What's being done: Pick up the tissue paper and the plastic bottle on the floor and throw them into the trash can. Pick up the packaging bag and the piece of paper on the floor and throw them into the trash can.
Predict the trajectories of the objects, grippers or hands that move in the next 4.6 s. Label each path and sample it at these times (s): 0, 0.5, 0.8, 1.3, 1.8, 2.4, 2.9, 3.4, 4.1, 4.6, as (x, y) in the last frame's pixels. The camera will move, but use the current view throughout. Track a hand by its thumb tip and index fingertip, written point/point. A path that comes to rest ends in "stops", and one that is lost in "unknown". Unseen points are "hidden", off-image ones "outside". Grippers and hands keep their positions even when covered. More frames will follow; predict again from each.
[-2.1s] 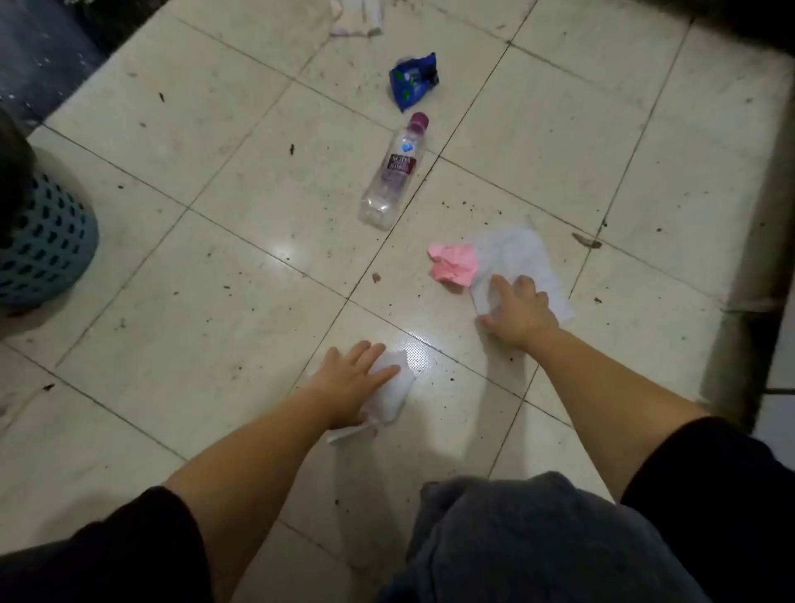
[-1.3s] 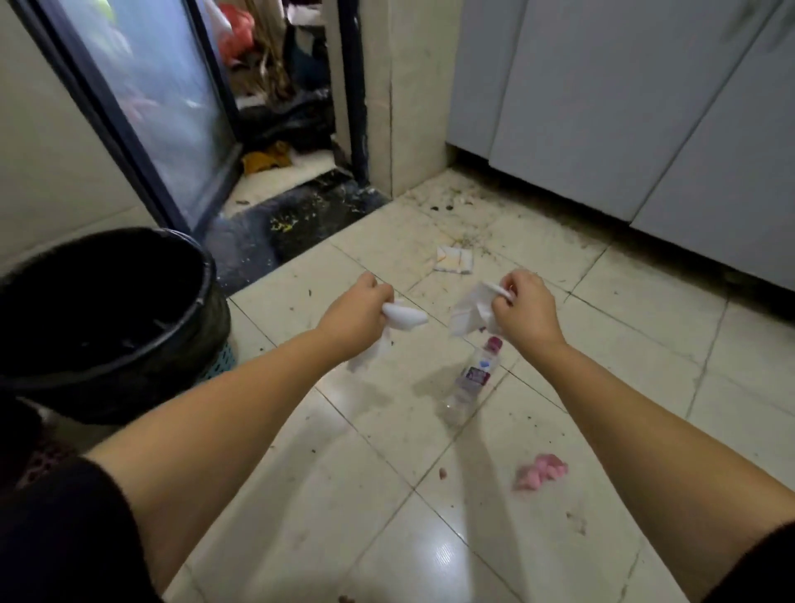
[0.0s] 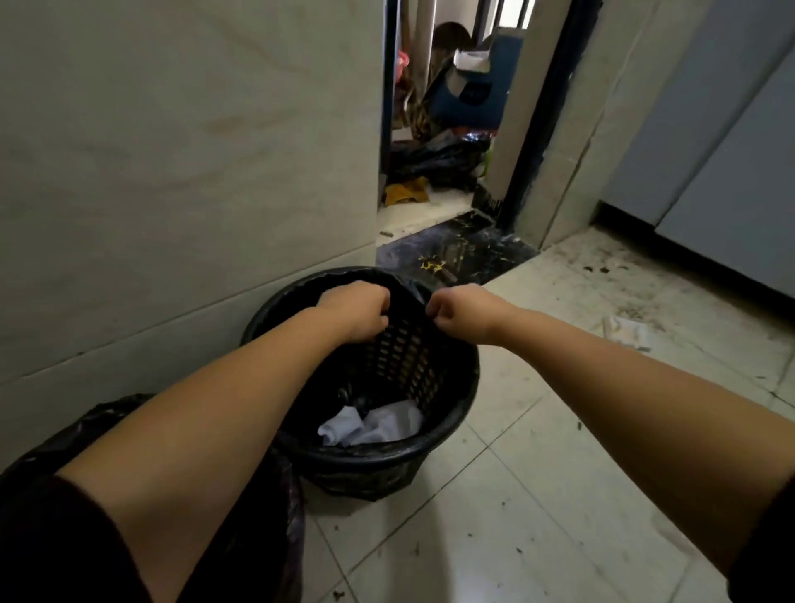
crumpled pink tissue: outside outside outside (762, 577) (614, 338) (354, 418) (359, 417) stops
clear bottle with purple cap: (692, 485) (692, 485) (692, 485) (706, 485) (576, 283) (149, 367) (158, 568) (209, 560) hidden hidden
left hand: (386, 317)/(383, 313) (743, 432)/(724, 412) (747, 519)/(723, 471) (710, 528)/(695, 462) (585, 347)/(567, 259) (164, 458)/(91, 343) outside/(129, 540) outside/(185, 529) (525, 233)/(524, 239) (691, 367)/(679, 360)
right hand: (436, 319)/(428, 314) outside outside/(749, 574) (760, 577)/(754, 577) (612, 349)/(604, 339) (337, 404)/(340, 383) (251, 454)/(229, 431) (252, 449)/(232, 432) (630, 253)/(615, 247) (760, 374)/(738, 366)

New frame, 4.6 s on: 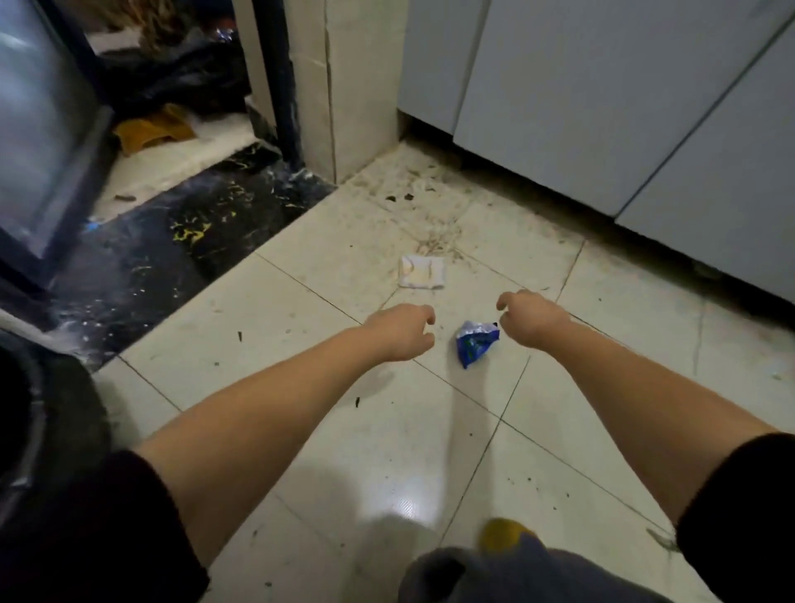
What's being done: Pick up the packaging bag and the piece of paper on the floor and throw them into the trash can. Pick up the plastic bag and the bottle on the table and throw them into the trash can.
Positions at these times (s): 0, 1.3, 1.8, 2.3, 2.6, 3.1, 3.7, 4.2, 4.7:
blue foil packaging bag: (475, 342) (320, 333) outside outside outside stops
stained white piece of paper: (421, 271) (345, 259) outside (39, 490) (53, 468) stops
left hand: (431, 330)/(430, 317) (316, 357)/(310, 346) outside outside outside unknown
right hand: (511, 312)/(501, 302) (371, 272)/(365, 275) outside (58, 486)/(57, 475) outside unknown

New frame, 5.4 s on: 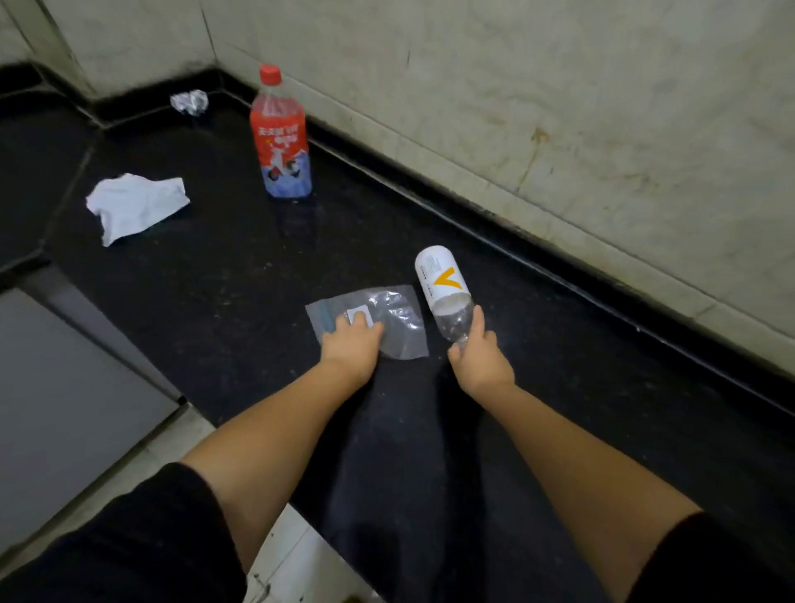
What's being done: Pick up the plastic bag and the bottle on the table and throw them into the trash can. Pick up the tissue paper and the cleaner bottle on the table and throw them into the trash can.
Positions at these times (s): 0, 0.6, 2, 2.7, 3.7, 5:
clear plastic bag: (370, 320) (233, 565) hidden outside hidden hidden
bottle with white and yellow label: (445, 291) (361, 439) outside hidden hidden hidden
left hand: (363, 347)/(372, 324) outside unknown
right hand: (458, 343)/(483, 306) (382, 480)/(388, 431) outside outside unknown

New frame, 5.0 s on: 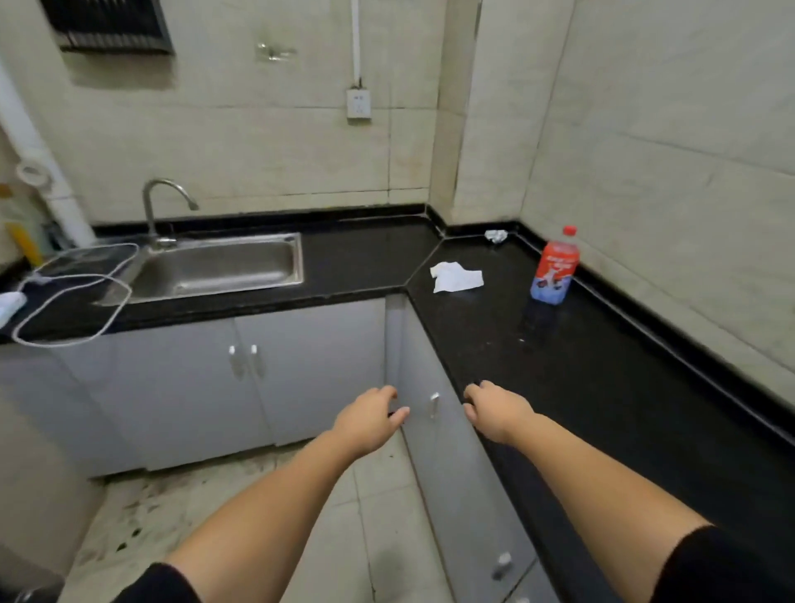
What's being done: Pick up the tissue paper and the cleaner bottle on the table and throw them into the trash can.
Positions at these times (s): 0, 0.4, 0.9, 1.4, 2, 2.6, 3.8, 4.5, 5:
white tissue: (456, 277) (456, 277) (456, 277) (460, 283) (502, 232) (491, 254) (69, 407) outside hidden
red and blue cleaner bottle: (555, 267) (555, 267) (546, 259) (554, 273) (538, 275) (529, 278) (209, 374) outside outside
left hand: (406, 407)/(392, 398) (434, 306)/(427, 303) (460, 280)/(458, 271) (458, 283)/(466, 274) (500, 237)/(508, 233) (488, 258)/(500, 253) (70, 419)/(47, 411) outside unknown
right hand: (464, 401)/(469, 397) (488, 312)/(494, 314) (539, 240)/(548, 233) (556, 233)/(564, 228) (541, 229)/(547, 227) (533, 231)/(538, 230) (167, 325)/(168, 325) outside outside

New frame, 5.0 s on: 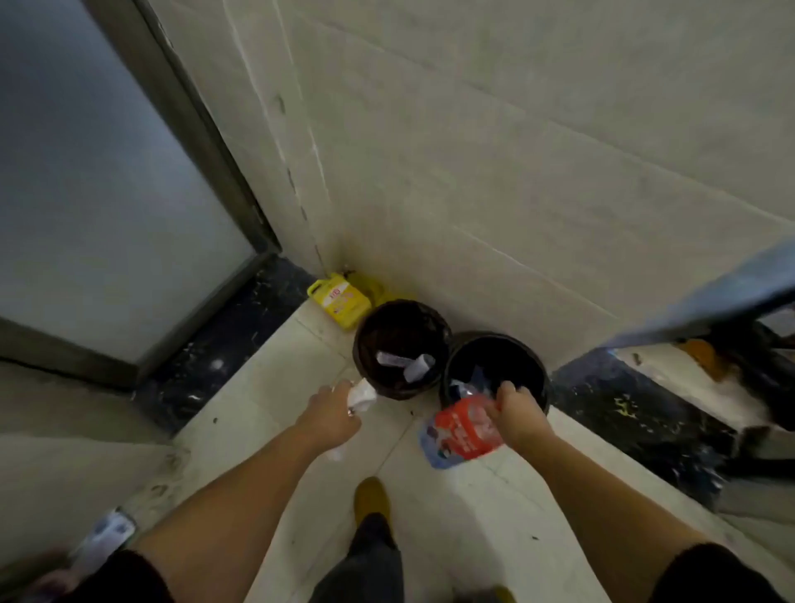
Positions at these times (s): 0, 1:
white tissue: (361, 395) (389, 350)
red and blue cleaner bottle: (463, 430) (403, 336)
left hand: (355, 418)/(348, 383) (387, 361)/(385, 339)
right hand: (491, 401)/(503, 402) (410, 368)/(415, 359)

